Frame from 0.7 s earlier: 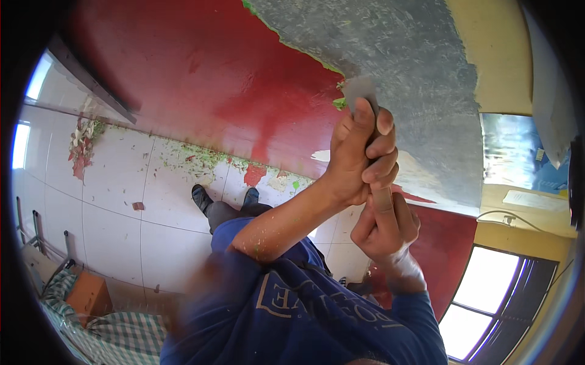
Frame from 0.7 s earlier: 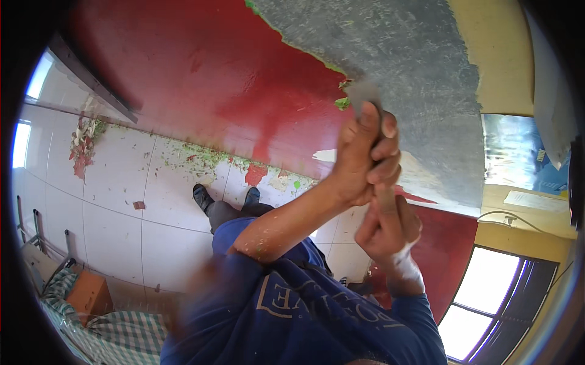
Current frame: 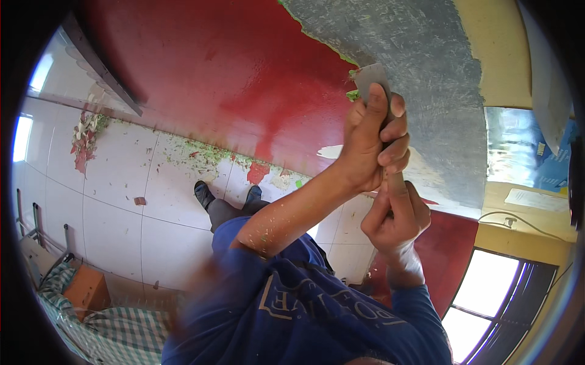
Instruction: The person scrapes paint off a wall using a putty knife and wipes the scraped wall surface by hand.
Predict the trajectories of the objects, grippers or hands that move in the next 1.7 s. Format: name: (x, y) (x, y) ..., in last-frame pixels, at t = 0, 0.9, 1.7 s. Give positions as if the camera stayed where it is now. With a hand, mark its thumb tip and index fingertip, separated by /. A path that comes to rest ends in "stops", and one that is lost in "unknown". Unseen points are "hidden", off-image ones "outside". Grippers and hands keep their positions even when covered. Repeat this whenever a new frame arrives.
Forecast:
metal putty knife: (384, 132) (368, 136) (404, 189)
left hand: (378, 98)/(403, 125) (348, 90)/(376, 117) (266, 98)/(266, 93)
right hand: (392, 192)/(393, 168) (376, 184)/(374, 158) (403, 211)/(412, 197)

